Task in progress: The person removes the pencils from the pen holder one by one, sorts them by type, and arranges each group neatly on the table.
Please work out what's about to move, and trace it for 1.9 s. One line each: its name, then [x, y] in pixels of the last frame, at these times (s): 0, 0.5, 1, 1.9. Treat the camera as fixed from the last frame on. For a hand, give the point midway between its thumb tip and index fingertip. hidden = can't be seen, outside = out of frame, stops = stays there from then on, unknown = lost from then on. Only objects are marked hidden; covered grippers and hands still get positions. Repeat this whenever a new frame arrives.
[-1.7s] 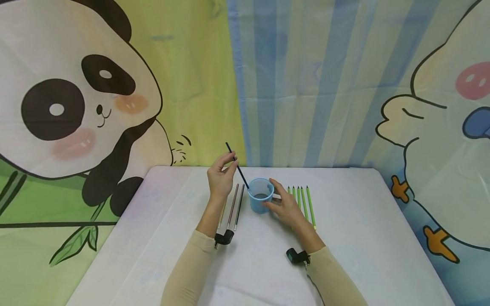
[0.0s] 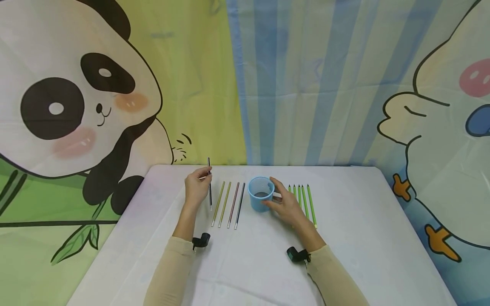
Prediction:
dark blue pencil: [210, 184] [209, 194] [211, 200] [212, 203]
left hand: [208, 172] [210, 181] [213, 187] [215, 191]

